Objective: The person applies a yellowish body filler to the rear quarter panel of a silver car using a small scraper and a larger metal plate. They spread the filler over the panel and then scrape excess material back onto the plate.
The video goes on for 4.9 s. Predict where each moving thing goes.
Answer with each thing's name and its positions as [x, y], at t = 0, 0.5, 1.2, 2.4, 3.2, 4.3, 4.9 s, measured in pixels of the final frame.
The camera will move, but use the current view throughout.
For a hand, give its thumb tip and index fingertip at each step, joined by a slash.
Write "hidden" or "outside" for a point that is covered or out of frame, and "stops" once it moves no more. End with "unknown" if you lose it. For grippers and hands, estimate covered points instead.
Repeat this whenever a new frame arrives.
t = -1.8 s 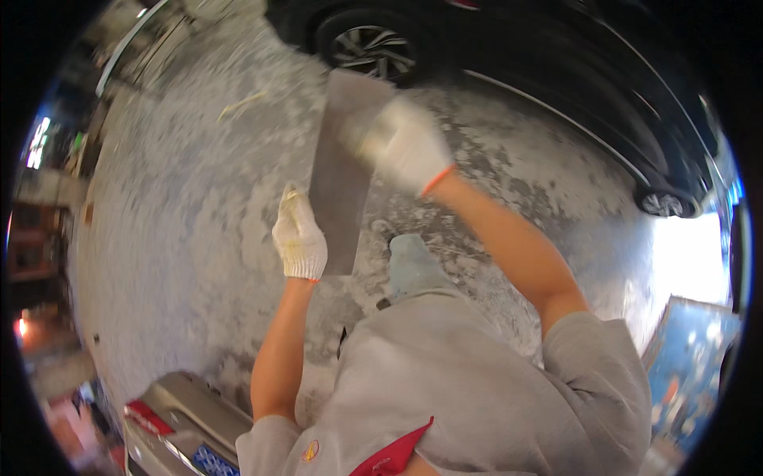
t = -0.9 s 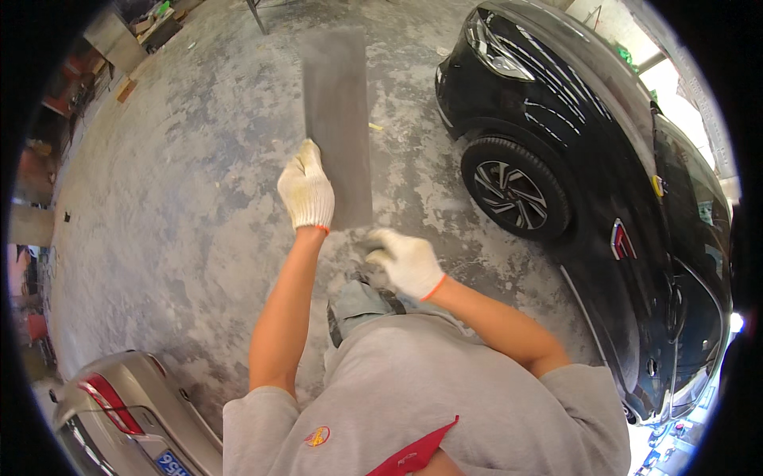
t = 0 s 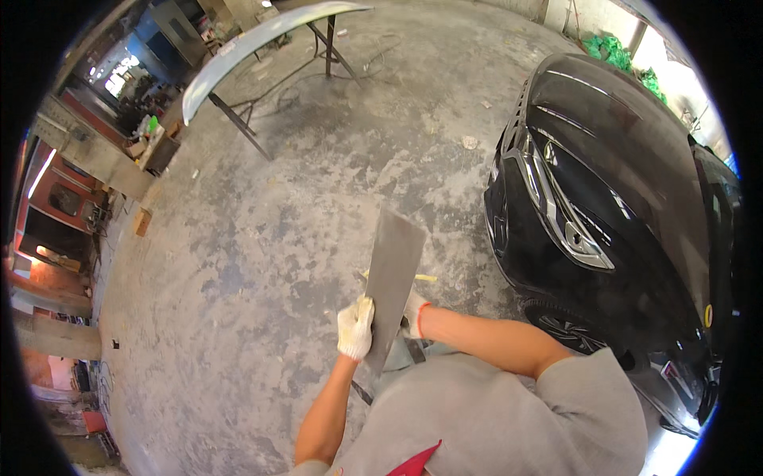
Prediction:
large rectangular metal plate: [391, 286] [358, 139] [393, 42] outside outside outside outside
small metal scraper: [433, 225] [396, 73] [422, 13] [456, 1] outside outside outside
left hand: [366, 301]/[367, 317] [355, 149]/[360, 165] [389, 35]/[399, 47] outside/[439, 1] outside outside outside
right hand: [388, 264]/[374, 273] [400, 60]/[397, 66] [424, 13]/[425, 13] outside/[454, 1] outside outside outside

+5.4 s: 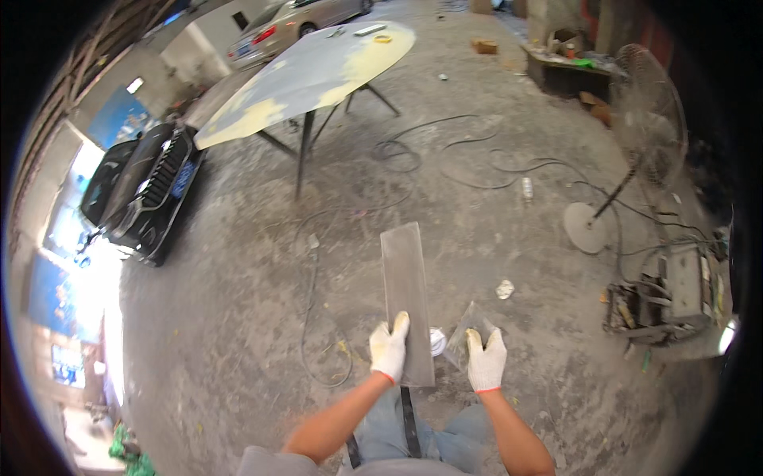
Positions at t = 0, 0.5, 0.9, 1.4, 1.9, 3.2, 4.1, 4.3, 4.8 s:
large rectangular metal plate: [408, 303] [404, 347] [395, 353] [371, 359] [378, 346] [364, 347] [400, 336] [403, 336] [395, 342]
small metal scraper: [470, 334] [423, 319] hidden hidden hidden [405, 363] [439, 322] [436, 337] [431, 348]
round white can lid with tube on top: [436, 342] [436, 342] [436, 342] [429, 337] [436, 339] [433, 387] stops
left hand: [404, 313]/[404, 328] [389, 364]/[389, 366] [380, 361]/[389, 359] [362, 371]/[372, 369] [371, 357]/[380, 357] [355, 352]/[364, 349] [395, 338]/[402, 335] [399, 337]/[406, 336] [390, 341]/[396, 342]
right hand: [468, 338]/[471, 334] [426, 317]/[429, 317] [405, 357]/[409, 354] [436, 353]/[421, 320] [432, 350]/[431, 320] [411, 367]/[410, 365] [442, 324]/[443, 323] [440, 340]/[440, 340] [436, 351]/[434, 353]

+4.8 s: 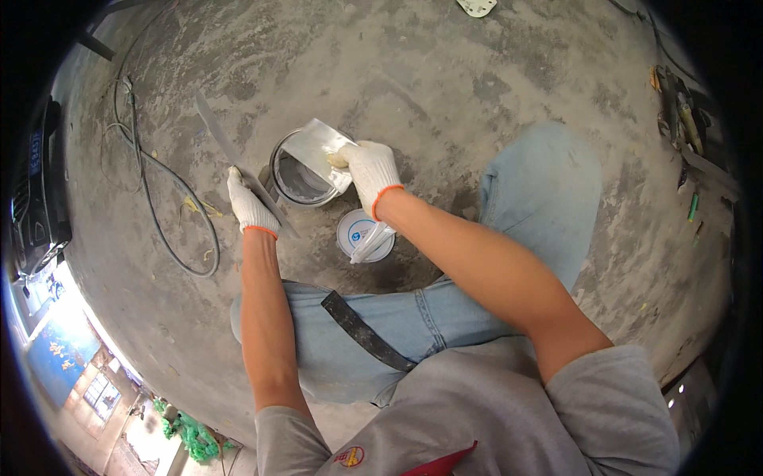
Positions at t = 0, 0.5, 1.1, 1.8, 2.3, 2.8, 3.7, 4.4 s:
large rectangular metal plate: [242, 167] [262, 159] [290, 158] [251, 179] [254, 171] [255, 172] [270, 170] [268, 169]
small metal scraper: [320, 151] [322, 134] [338, 110] [318, 111] hidden hidden [310, 155] hidden
left hand: [228, 170]/[247, 164] [244, 165]/[265, 166] [263, 165]/[281, 163] [242, 174]/[253, 170] [253, 170]/[259, 187] [257, 171]/[264, 182] [261, 165]/[272, 167] [261, 167]/[272, 167]
right hand: [334, 155]/[334, 161] [337, 130]/[332, 123] [348, 109]/[349, 103] [322, 125]/[326, 113] [283, 150]/[286, 146] [281, 157]/[285, 153] [292, 143]/[295, 137] [291, 138]/[295, 132]

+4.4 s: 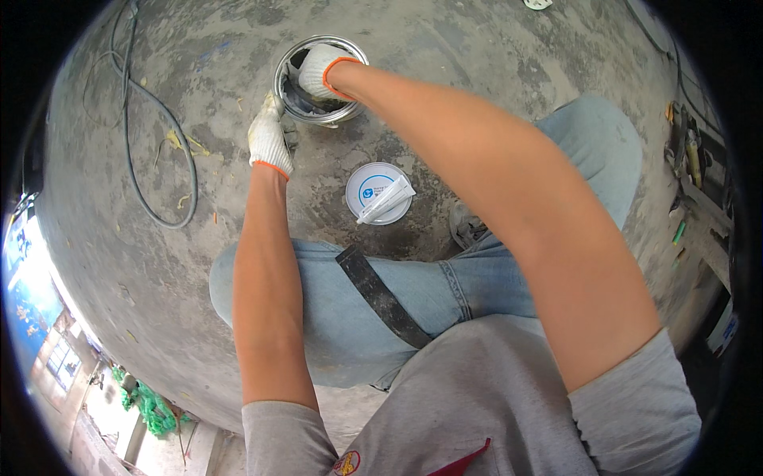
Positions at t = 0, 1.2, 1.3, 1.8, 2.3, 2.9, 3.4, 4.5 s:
large rectangular metal plate: [279, 101] [248, 130] [251, 133] [287, 106] [272, 114] [266, 127] [269, 108] [275, 103]
small metal scraper: hidden hidden hidden [322, 100] [310, 106] [305, 108] [307, 107] [329, 98]
left hand: [272, 96]/[284, 100] [269, 123]/[277, 127] [272, 127]/[281, 129] [271, 120]/[269, 109] [268, 120]/[265, 109] [266, 124]/[266, 115] [267, 118]/[272, 113] [268, 111]/[280, 108]
right hand: [307, 77]/[311, 73] [303, 99]/[308, 96] [305, 99]/[310, 98] [300, 95]/[298, 90] [281, 103]/[281, 100] [289, 91]/[285, 85] [290, 96]/[283, 94] [318, 82]/[321, 74]

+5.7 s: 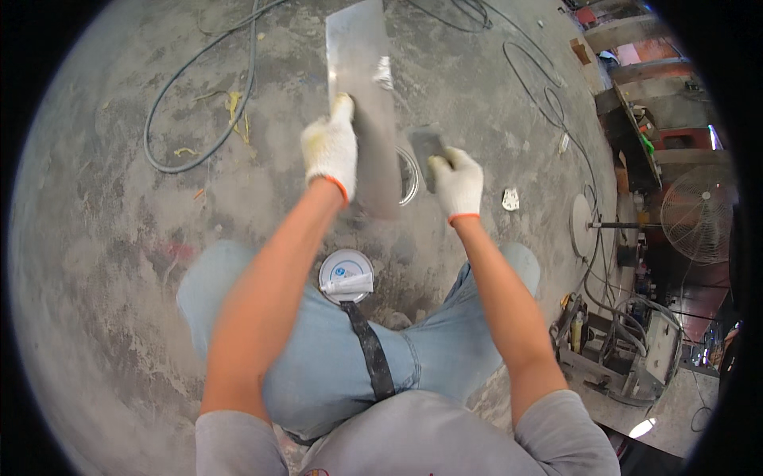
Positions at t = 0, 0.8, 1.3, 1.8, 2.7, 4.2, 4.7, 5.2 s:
large rectangular metal plate: [367, 107] [342, 160] [334, 170] [319, 147] [323, 154] [324, 155] [333, 159] [333, 142]
small metal scraper: [427, 152] [431, 173] [411, 157] [378, 188] hidden hidden hidden [378, 177]
left hand: [343, 96]/[354, 130] [334, 150]/[331, 172] [328, 160]/[328, 178] [324, 139]/[325, 157] [334, 156]/[332, 163] [337, 160]/[333, 169] [331, 158]/[328, 160] [318, 122]/[319, 140]
right hand: [432, 159]/[437, 153] [441, 171]/[435, 170] [421, 155]/[416, 159] [372, 182]/[373, 185] [346, 166]/[345, 167] [352, 194]/[345, 192] [362, 178]/[359, 177] [390, 170]/[392, 170]

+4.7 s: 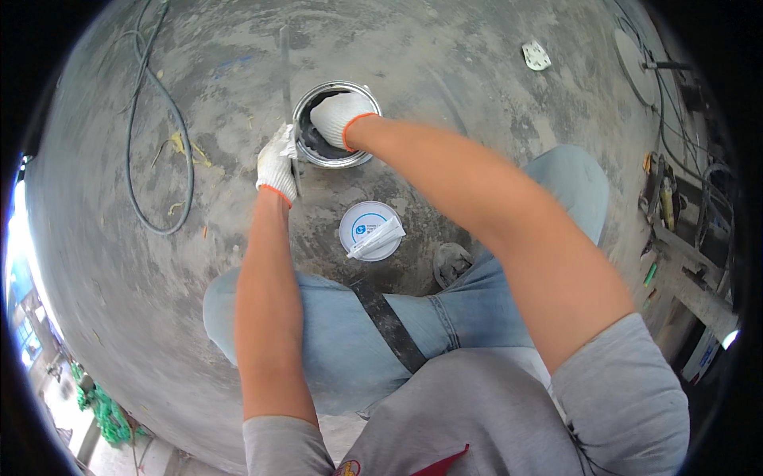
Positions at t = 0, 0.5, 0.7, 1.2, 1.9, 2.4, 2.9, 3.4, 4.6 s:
large rectangular metal plate: [290, 125] [266, 119] [285, 123] [295, 99] [251, 94] [302, 83] [289, 78] [330, 87] [310, 104]
small metal scraper: hidden [342, 116] [347, 97] [274, 61] [293, 39] outside [362, 55] [329, 24] [316, 78]
left hand: [284, 127]/[288, 126] [233, 118]/[254, 126] [252, 117]/[268, 122] [257, 104]/[291, 108] [218, 115]/[248, 110] [264, 96]/[295, 91] [246, 90]/[285, 91] [292, 92]/[323, 89] [285, 95]/[314, 103]
right hand: [329, 125]/[330, 122] [348, 102]/[354, 97] [362, 90]/[356, 81] [320, 78]/[283, 73] [299, 52]/[297, 29] [303, 7]/outside [368, 73]/[380, 70] [349, 29]/[337, 45] [320, 102]/[327, 125]

